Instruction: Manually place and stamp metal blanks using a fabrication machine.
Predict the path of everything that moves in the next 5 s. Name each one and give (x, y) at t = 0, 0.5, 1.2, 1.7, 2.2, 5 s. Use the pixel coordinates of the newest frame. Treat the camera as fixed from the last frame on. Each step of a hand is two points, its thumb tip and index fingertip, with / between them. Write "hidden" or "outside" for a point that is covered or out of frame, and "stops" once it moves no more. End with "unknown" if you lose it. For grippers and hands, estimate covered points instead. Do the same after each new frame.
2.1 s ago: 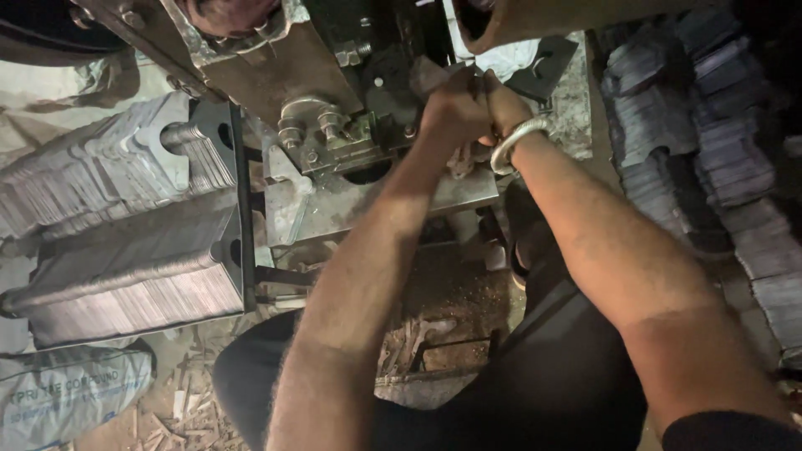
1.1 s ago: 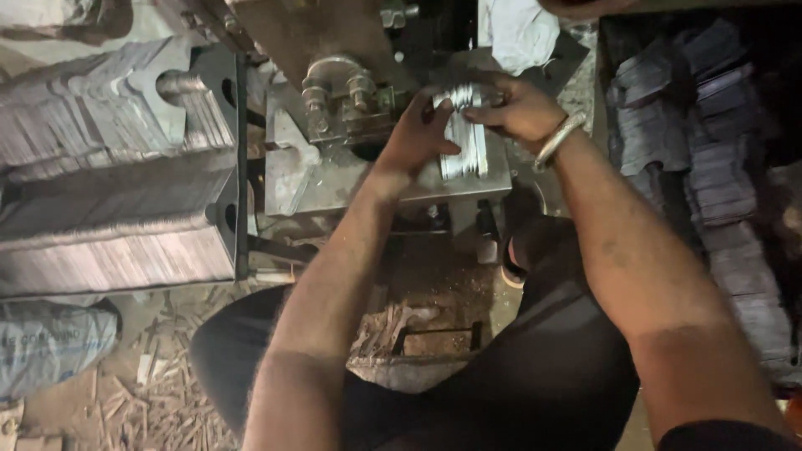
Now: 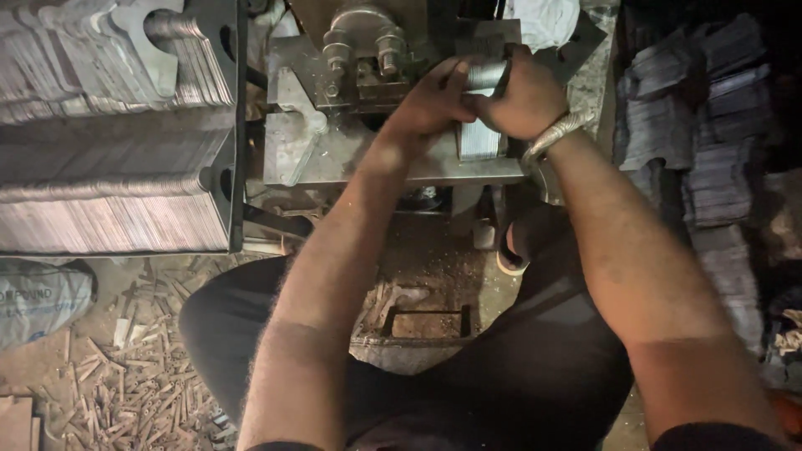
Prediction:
stack of stamped metal plates: (482, 113) (483, 114) (500, 101) (526, 109) (499, 122) hidden
left hand: (470, 68)/(485, 63) (450, 65)/(472, 54) (412, 307)/(406, 291) (429, 301)/(426, 263) (414, 268)/(425, 258) (349, 315)/(358, 288)
right hand: (468, 101)/(505, 56) (454, 85)/(507, 82) (478, 80)/(513, 47) (493, 80)/(537, 52) (471, 90)/(526, 72) unknown

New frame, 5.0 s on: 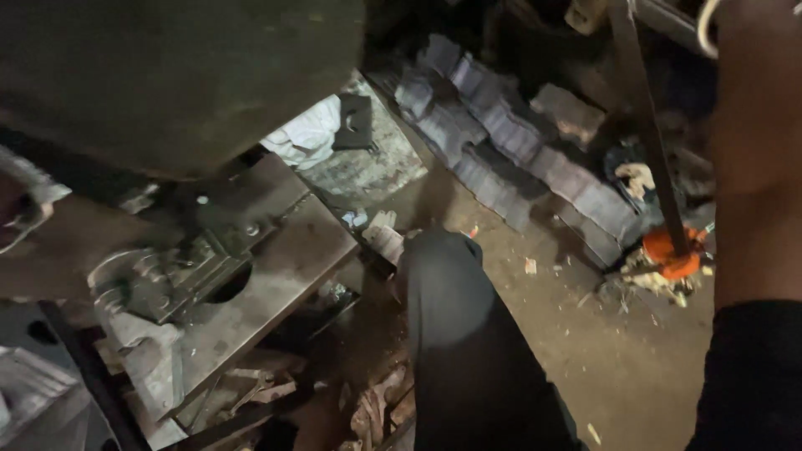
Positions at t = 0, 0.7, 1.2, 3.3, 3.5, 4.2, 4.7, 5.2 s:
stack of rusty metal blanks: hidden hidden hidden outside outside (179, 338) (239, 311) (250, 313)
left hand: (332, 422)/(323, 393) (276, 399)/(260, 372) outside outside outside (193, 353)/(153, 370) (249, 327)/(183, 333) (263, 323)/(221, 304)

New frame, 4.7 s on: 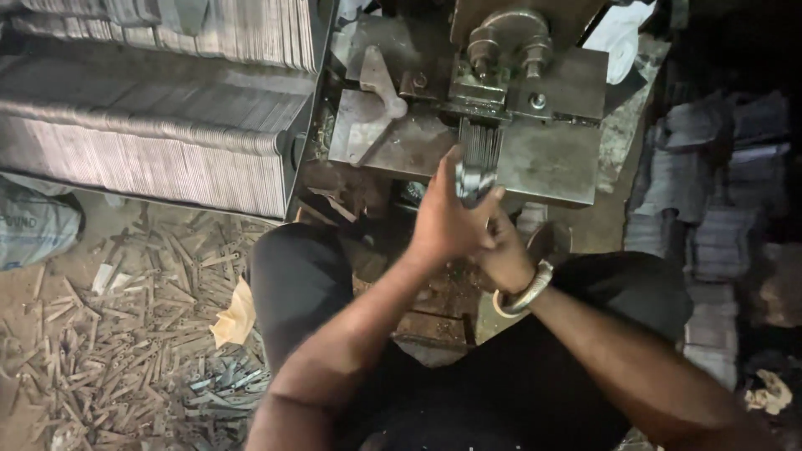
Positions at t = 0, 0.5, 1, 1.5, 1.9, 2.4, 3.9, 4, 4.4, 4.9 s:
stack of rusty metal blanks: (476, 169) (483, 181) (473, 182) (465, 186) (397, 64) (381, 69) (356, 76) stops
left hand: (498, 193)/(449, 143) (498, 199)/(489, 154) (488, 184)/(489, 157) (491, 197)/(482, 177) (421, 100)/(407, 78) (368, 129)/(396, 92) (368, 122)/(364, 106) (365, 122)/(369, 104) (436, 169)/(443, 147) (463, 179)/(464, 149)
right hand: (467, 239)/(466, 212) (467, 240)/(470, 210) (468, 233)/(461, 209) (453, 254)/(451, 218) (452, 272)/(454, 214) (467, 276)/(472, 208) (541, 254)/(543, 237) (625, 271)/(637, 268) (714, 338)/(720, 357) (706, 272)/(713, 277)

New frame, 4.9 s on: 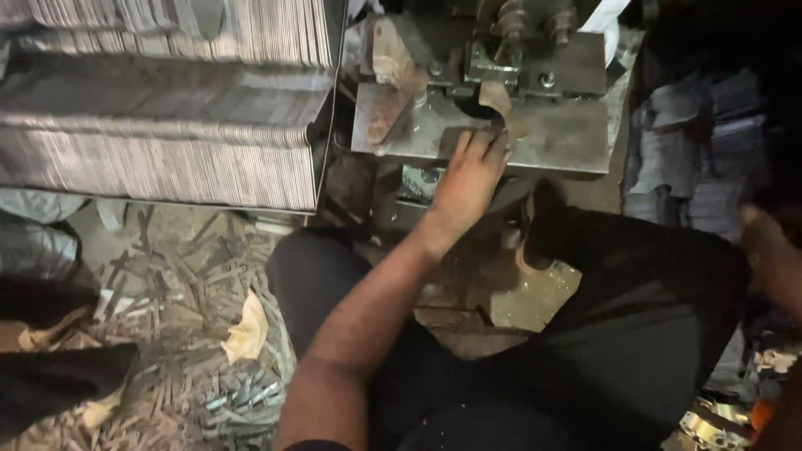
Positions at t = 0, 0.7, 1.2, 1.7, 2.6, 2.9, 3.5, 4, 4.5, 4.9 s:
notched metal blank: (497, 123) (505, 107) (509, 111) (508, 139) (501, 131) (577, 123) (572, 99) (585, 86) stops
notched metal blank: hidden hidden hidden hidden (483, 113) (505, 109) (504, 108) (501, 145) (498, 130) (496, 128)
left hand: (505, 160)/(503, 134) (504, 159)/(503, 132) (505, 158)/(505, 134) (414, 114)/(404, 87) (483, 162)/(492, 139) (500, 160)/(502, 132) (499, 162)/(499, 131) (503, 170)/(494, 135) (412, 117)/(400, 90) (410, 112)/(409, 83)
right hand: (728, 221)/(734, 227) (534, 119)/(515, 108) (511, 156)/(500, 120) (517, 126)/(505, 139) (516, 123)/(508, 131) (586, 117)/(591, 118) (562, 102)/(564, 89) (505, 162)/(501, 142) (508, 109)/(497, 123) (505, 109)/(494, 123)

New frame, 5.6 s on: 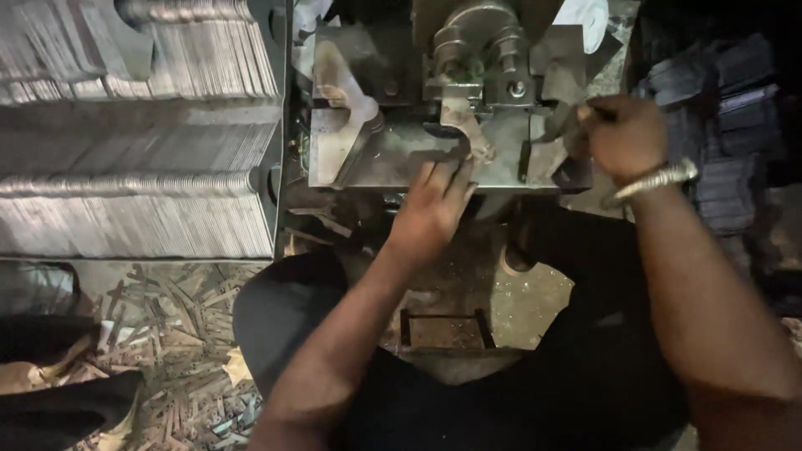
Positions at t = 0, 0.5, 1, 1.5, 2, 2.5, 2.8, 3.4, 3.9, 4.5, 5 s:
notched metal blank: (564, 125) (564, 110) (558, 101) (558, 101) (558, 101) hidden hidden hidden hidden hidden hidden
notched metal blank: (469, 133) (468, 129) (440, 172) (461, 156) (465, 151) (560, 125) (560, 106) (564, 99) stops
notched metal blank: hidden hidden hidden hidden (374, 112) (465, 129) (463, 134) (462, 129) (466, 159) (458, 151) (518, 153)
notched metal blank: hidden hidden hidden hidden hidden hidden hidden hidden hidden (361, 110) (470, 143)
left hand: (473, 189)/(472, 158) (471, 190)/(468, 158) (448, 195)/(447, 171) (356, 152)/(340, 117) (382, 170)/(381, 135) (468, 186)/(464, 152) (467, 187)/(462, 153) (469, 190)/(466, 160) (357, 149)/(342, 117) (362, 153)/(359, 122) (469, 196)/(466, 164)
right hand: (578, 108)/(589, 101) (563, 95)/(578, 83) (469, 185)/(456, 161) (471, 127)/(463, 141) (474, 128)/(462, 137) (581, 113)/(584, 108) (569, 78)/(577, 71) (486, 182)/(463, 141) (475, 147)/(466, 159) (469, 126)/(457, 141) (540, 149)/(541, 146)

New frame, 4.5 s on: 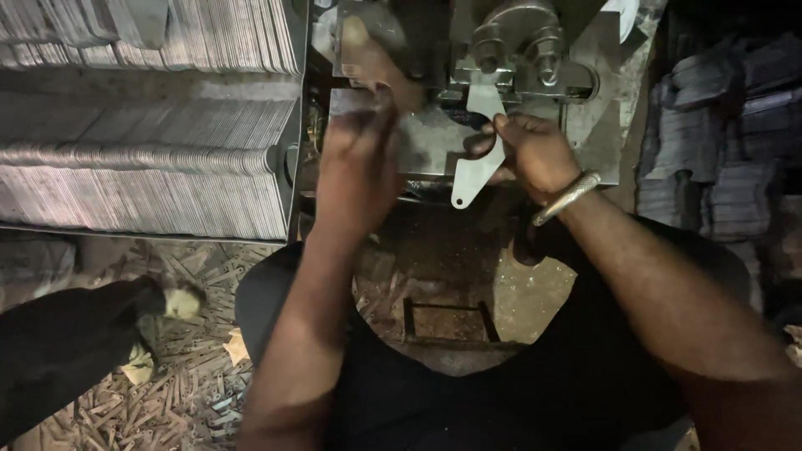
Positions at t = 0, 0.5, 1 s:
notched metal blank: (486, 143) (550, 149) (601, 92)
notched metal blank: (391, 90) (504, 135) (502, 124)
left hand: (389, 137)/(388, 103) (496, 192)/(497, 158) (500, 184)/(499, 148)
right hand: (501, 117)/(486, 131) (575, 147)/(575, 144) (613, 77)/(628, 60)

